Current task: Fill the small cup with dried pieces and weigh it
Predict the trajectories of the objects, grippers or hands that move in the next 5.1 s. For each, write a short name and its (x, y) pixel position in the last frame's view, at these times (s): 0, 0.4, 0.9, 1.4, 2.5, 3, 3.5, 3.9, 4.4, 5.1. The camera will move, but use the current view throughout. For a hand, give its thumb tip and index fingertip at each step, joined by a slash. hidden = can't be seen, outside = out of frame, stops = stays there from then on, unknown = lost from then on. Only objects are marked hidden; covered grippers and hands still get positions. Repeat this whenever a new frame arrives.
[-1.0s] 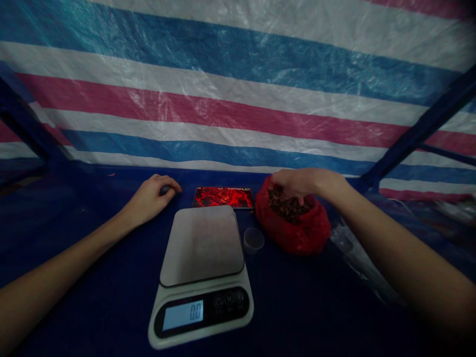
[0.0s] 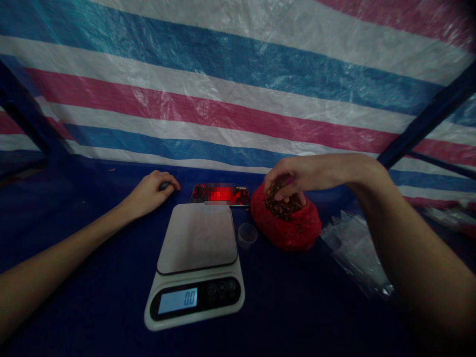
handful of brown dried pieces: (280, 185) (254, 217) (251, 222) (249, 223) (247, 227) (249, 231) stops
right hand: (276, 201)/(267, 202) (257, 236)/(247, 238) (253, 238)/(244, 241) (251, 240)/(241, 237) (251, 233)/(233, 229) (262, 209)/(248, 221) (346, 315)/(299, 285) (270, 237)/(264, 243) (265, 243)/(273, 247) (255, 231)/(251, 234)

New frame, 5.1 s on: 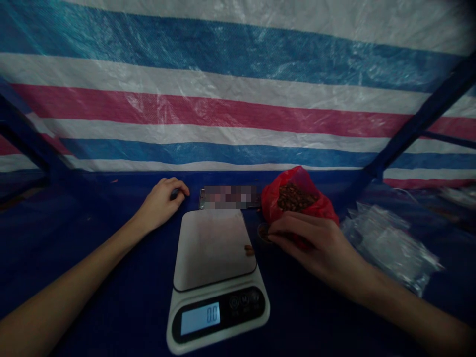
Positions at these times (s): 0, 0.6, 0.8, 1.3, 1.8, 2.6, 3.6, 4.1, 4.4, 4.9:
right hand: (272, 235)/(268, 239) (254, 259)/(243, 258) (261, 247)/(251, 245) (283, 254)/(281, 254) (271, 266)/(267, 266) (273, 235)/(261, 231) (259, 210)/(256, 212) (262, 211)/(262, 216) (264, 213)/(258, 213) (268, 220)/(266, 221)

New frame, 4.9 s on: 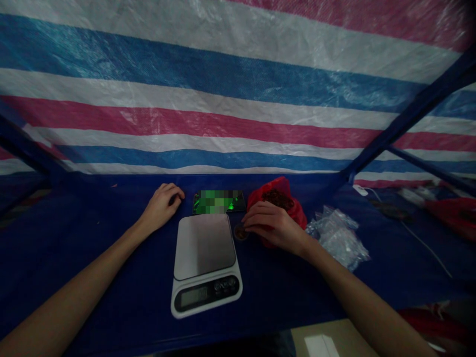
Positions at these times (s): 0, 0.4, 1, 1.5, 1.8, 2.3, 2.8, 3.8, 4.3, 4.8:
small clear plastic cup: (241, 233) (241, 233) (241, 233) (241, 233) (241, 233) (241, 233) (241, 233) (240, 236) (217, 235) (210, 240)
handful of brown dried pieces: (241, 234) (241, 234) (241, 234) (241, 234) (241, 234) (241, 234) (241, 234) (240, 235) (216, 232) (209, 237)
right hand: (246, 228)/(244, 228) (273, 203)/(267, 203) (274, 196)/(267, 199) (239, 229)/(235, 233) (240, 234)/(235, 227) (261, 224)/(241, 232) (252, 302)/(252, 320) (243, 239)/(235, 219) (220, 238)/(212, 216) (275, 251)/(264, 237)

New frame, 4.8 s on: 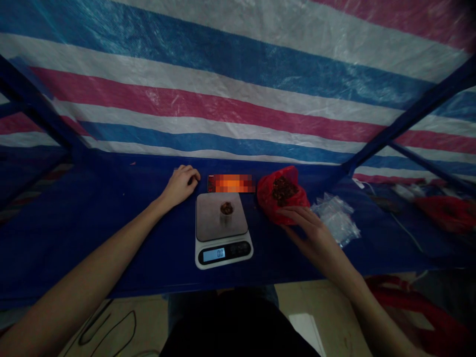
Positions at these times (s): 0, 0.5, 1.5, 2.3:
small clear zip bag: hidden hidden (332, 219) (323, 194)
left hand: (195, 179)/(199, 182) (193, 180)/(197, 183) (192, 179)/(199, 177) (185, 159)/(193, 159)
right hand: (283, 223)/(274, 212) (273, 192)/(261, 189) (324, 220)/(332, 200) (332, 185)/(326, 188)

